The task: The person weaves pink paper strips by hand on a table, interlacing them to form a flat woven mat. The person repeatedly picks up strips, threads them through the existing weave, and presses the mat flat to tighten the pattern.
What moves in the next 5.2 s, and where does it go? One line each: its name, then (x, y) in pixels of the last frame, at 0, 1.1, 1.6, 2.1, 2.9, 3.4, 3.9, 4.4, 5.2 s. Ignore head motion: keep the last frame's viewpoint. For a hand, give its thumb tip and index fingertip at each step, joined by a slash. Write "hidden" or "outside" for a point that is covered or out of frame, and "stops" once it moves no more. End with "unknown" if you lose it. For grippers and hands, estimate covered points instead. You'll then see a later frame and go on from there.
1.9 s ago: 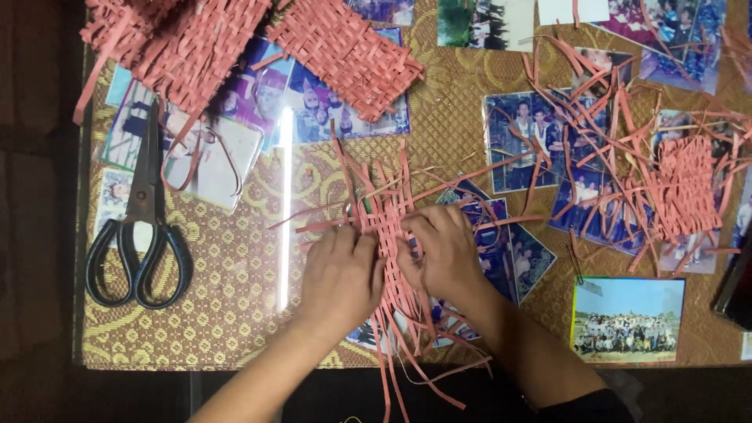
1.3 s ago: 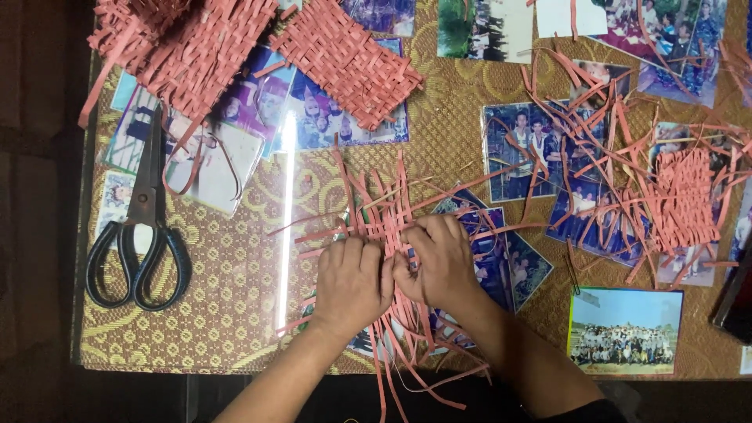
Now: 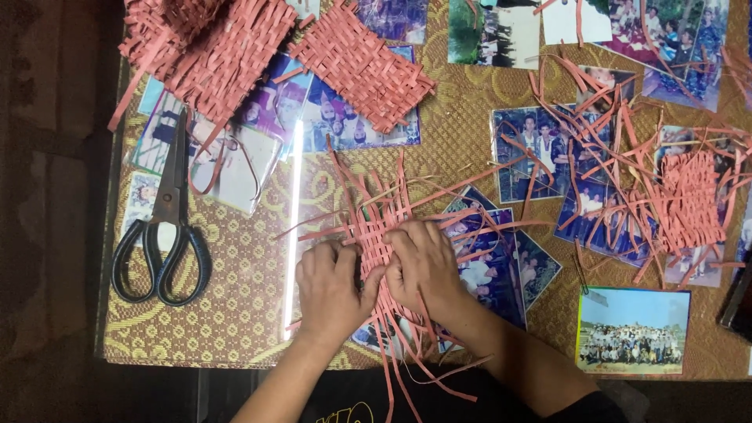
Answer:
unfinished pink woven mat with loose strip ends: (383, 264) (382, 263) (381, 265) (383, 266) (393, 261) (392, 266) (413, 283) (418, 271) (408, 278)
left hand: (384, 269)/(357, 256) (382, 272)/(360, 255) (373, 272)/(350, 256) (374, 276)/(354, 260) (397, 268)/(384, 251) (397, 273)/(384, 260) (403, 286)/(402, 260) (410, 281)/(411, 254) (410, 269)/(420, 244)
right hand: (398, 258)/(387, 242) (391, 249)/(388, 244) (384, 259)/(391, 244) (389, 260)/(392, 245) (403, 254)/(411, 243) (404, 261)/(412, 254) (440, 298)/(443, 282) (441, 300)/(442, 257) (427, 303)/(418, 258)

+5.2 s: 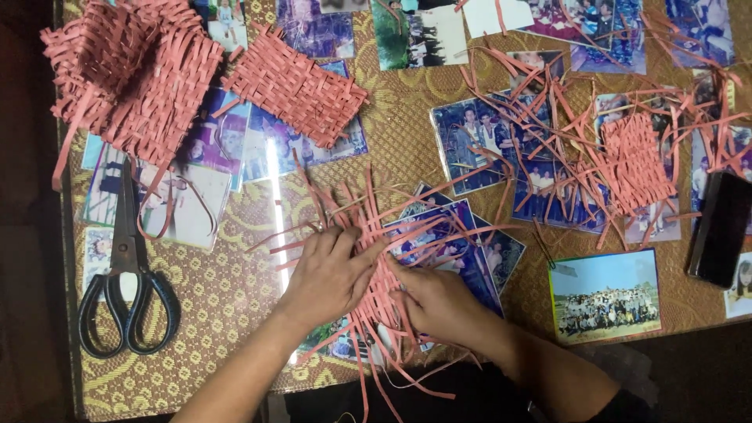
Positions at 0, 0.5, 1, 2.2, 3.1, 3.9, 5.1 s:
loose pink paper strip: hidden hidden hidden (507, 226) (453, 281) (465, 258) hidden
left hand: (375, 268)/(382, 243) (381, 267)/(384, 249) (384, 266)/(382, 251) (378, 269)/(376, 252) (382, 275)/(382, 246) (381, 275)/(383, 255) (382, 283)/(382, 252)
right hand: (398, 298)/(383, 256) (401, 248)/(398, 244) (418, 239)/(415, 242) (475, 227)/(491, 235) (454, 259)/(434, 258) (466, 252)/(455, 255) (534, 195)/(560, 157)

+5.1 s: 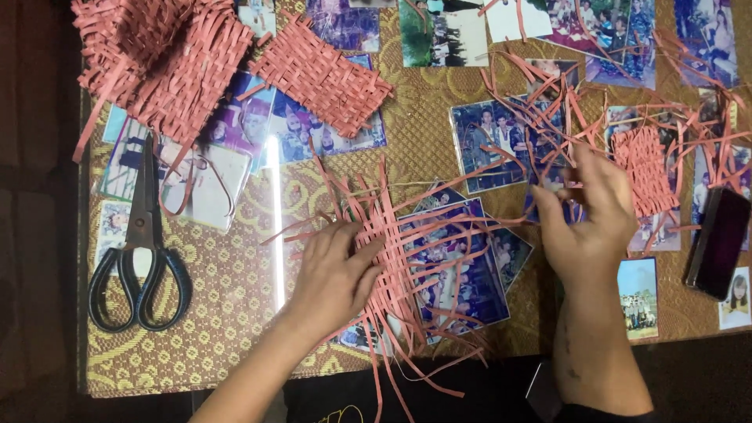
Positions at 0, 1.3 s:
unfinished pink woven mat with loose strip ends: (388, 270) (410, 280)
left hand: (384, 270)/(385, 239) (459, 218)/(463, 210)
right hand: (536, 190)/(563, 154) (578, 264)/(584, 259)

